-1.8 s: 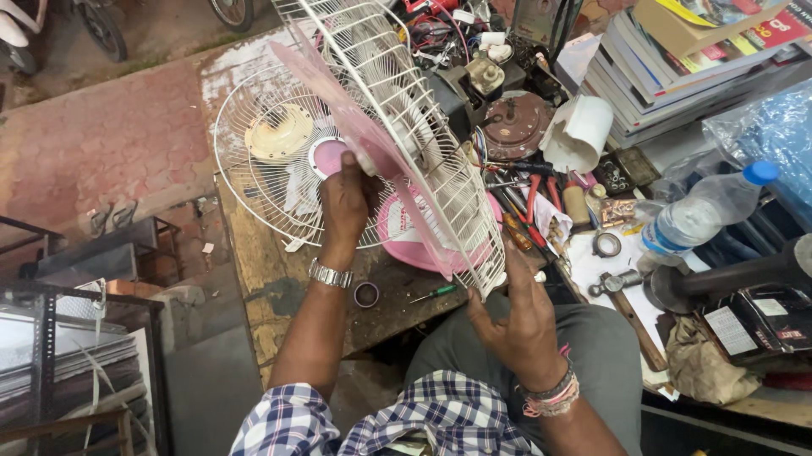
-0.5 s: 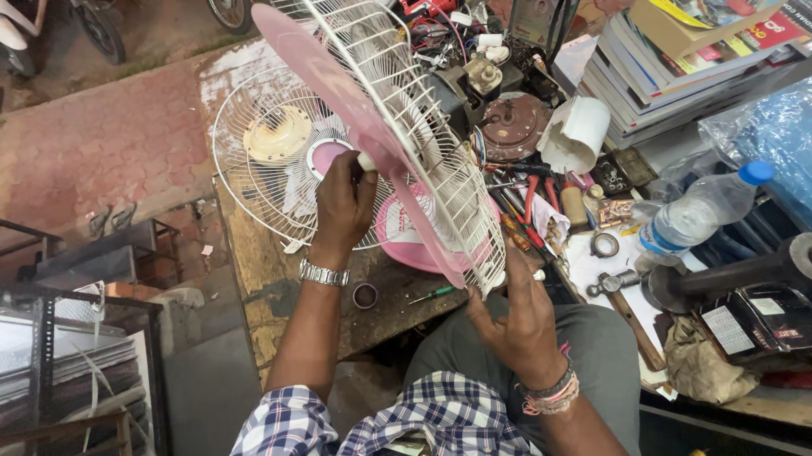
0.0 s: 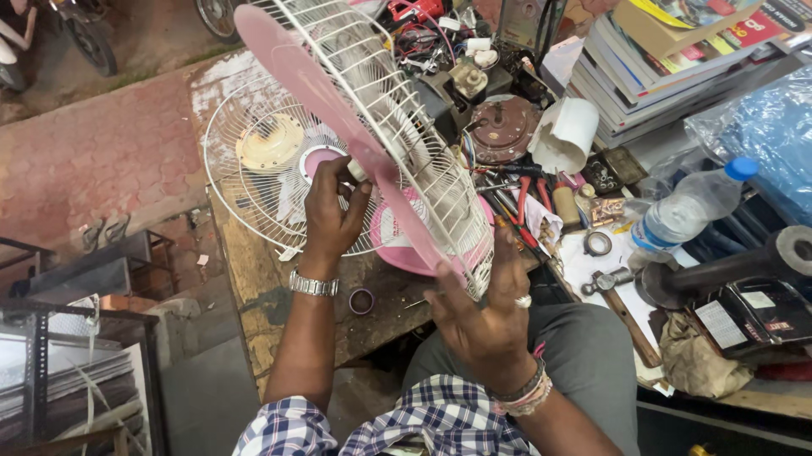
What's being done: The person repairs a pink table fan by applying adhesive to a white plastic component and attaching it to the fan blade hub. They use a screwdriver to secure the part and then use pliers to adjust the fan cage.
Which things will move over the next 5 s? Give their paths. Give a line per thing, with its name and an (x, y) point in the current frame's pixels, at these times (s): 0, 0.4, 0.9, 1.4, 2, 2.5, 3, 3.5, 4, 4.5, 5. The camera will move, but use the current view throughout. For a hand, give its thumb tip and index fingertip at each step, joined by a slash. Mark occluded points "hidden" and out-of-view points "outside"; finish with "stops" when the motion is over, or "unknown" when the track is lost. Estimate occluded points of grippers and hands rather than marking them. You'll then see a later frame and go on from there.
left hand: (367, 182)/(350, 161) (362, 169)/(359, 178) (371, 175)/(351, 158) (344, 146)/(368, 183) (366, 170)/(353, 167) (349, 153)/(366, 172) (363, 173)/(350, 154) (364, 179)/(349, 155) (361, 173)/(350, 158) (358, 170)/(354, 169) (367, 179)/(348, 157)
right hand: (434, 293)/(442, 267) (444, 277)/(443, 255) (448, 277)/(450, 257) (453, 276)/(450, 257) (453, 276)/(455, 254) (444, 276)/(445, 250) (507, 301)/(531, 274) (499, 313)/(509, 288) (456, 291)/(486, 275) (442, 279)/(447, 253) (449, 274)/(451, 252)

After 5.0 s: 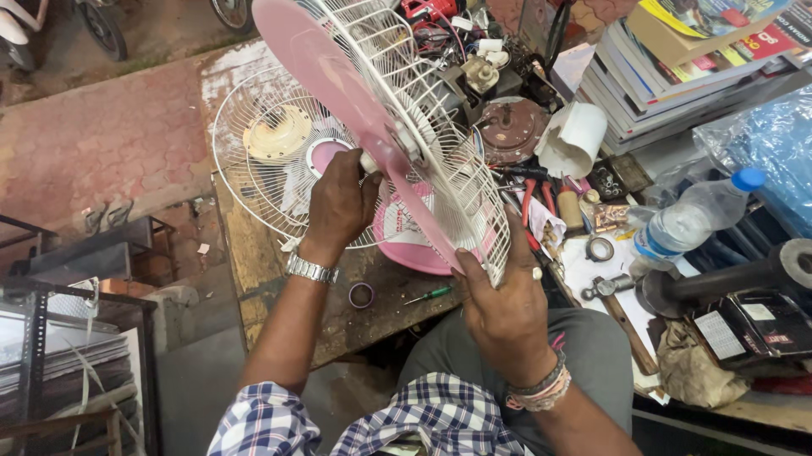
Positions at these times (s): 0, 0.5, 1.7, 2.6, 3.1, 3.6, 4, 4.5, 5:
white plastic hub cap: (368, 162) (370, 163) (364, 157) (369, 163) (369, 165) (366, 167) (371, 167) (378, 168) (385, 169)
left hand: (378, 175)/(361, 152) (378, 173)/(364, 158) (373, 169)/(358, 148) (358, 168)/(354, 149) (381, 184)/(362, 155) (373, 167)/(363, 154) (362, 161)/(349, 147) (338, 159)/(337, 157) (348, 158)/(346, 157)
right hand: (457, 274)/(461, 251) (473, 283)/(470, 256) (501, 342)/(501, 321) (489, 346)/(485, 327) (489, 346)/(485, 330) (489, 347)/(484, 330) (489, 348)/(485, 332) (513, 329)/(510, 313) (559, 236)/(562, 230)

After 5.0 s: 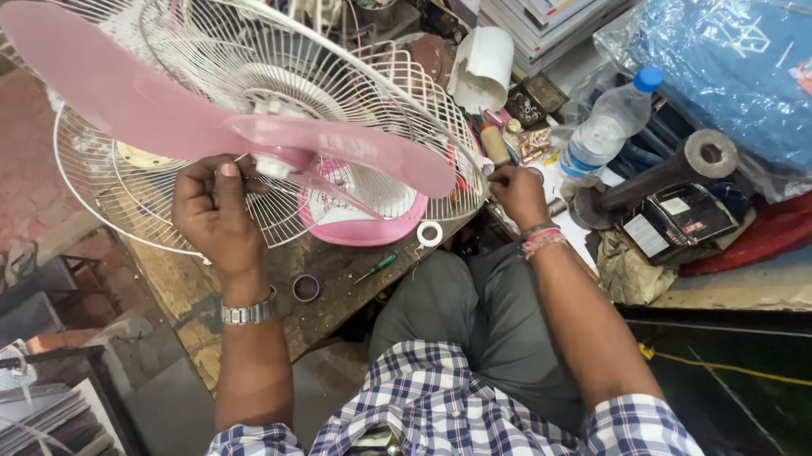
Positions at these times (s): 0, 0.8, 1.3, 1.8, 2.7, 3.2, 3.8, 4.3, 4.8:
red-handled pliers: (462, 136) (462, 136) (462, 136) (462, 136) (462, 136) (462, 136) (461, 136) (453, 118) (449, 111)
small tan bottle with red nozzle: (495, 143) (495, 143) (495, 143) (495, 143) (530, 135) (505, 144) (502, 153) stops
left hand: (227, 165)/(227, 164) (217, 159)/(237, 173) (236, 164)/(233, 163) (227, 155)/(231, 171) (224, 156)/(227, 169) (223, 165)/(237, 184) (239, 167)/(238, 173) (231, 173)/(230, 179) (227, 171)/(228, 180)
right hand: (491, 183)/(492, 176) (526, 157)/(530, 150) (529, 159)/(533, 153) (514, 163)/(515, 157) (522, 145)/(550, 117) (517, 146)/(525, 120) (440, 154)/(446, 147) (459, 131)/(458, 125) (464, 131)/(462, 121)

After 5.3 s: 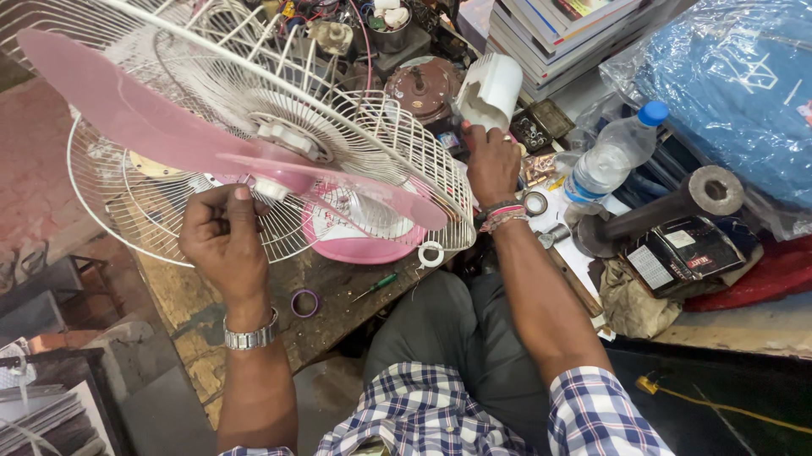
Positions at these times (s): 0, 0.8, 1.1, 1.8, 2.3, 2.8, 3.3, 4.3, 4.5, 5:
pink table fan with white cage: (282, 144) (282, 144) (282, 144) (282, 144) (282, 144) (282, 144) (282, 144) (282, 144) (282, 144) (293, 161)
red-handled pliers: (467, 129) (530, 350) (444, 372) (306, 254) (281, 229) (280, 227) (277, 221) (324, 280) (385, 320) (397, 343)
thin metal pin: (247, 182) (254, 185) (254, 186) (260, 191) (240, 194) (229, 194) (232, 195) (235, 196) (240, 200) hidden
left hand: (240, 189)/(241, 195) (245, 190)/(242, 187) (250, 193)/(249, 188) (249, 200)/(255, 190) (236, 200)/(238, 192) (222, 195)/(237, 189) (220, 199)/(227, 180) (220, 198)/(226, 187) (232, 204)/(226, 189) (238, 187)/(235, 190)
right hand: (475, 143)/(472, 132) (545, 353)/(509, 327) (447, 407)/(458, 363) (322, 286)/(309, 251) (292, 253)/(271, 238) (286, 244)/(276, 253) (275, 249)/(268, 239) (329, 298)/(322, 288) (388, 335)/(384, 328) (398, 358)/(393, 352)

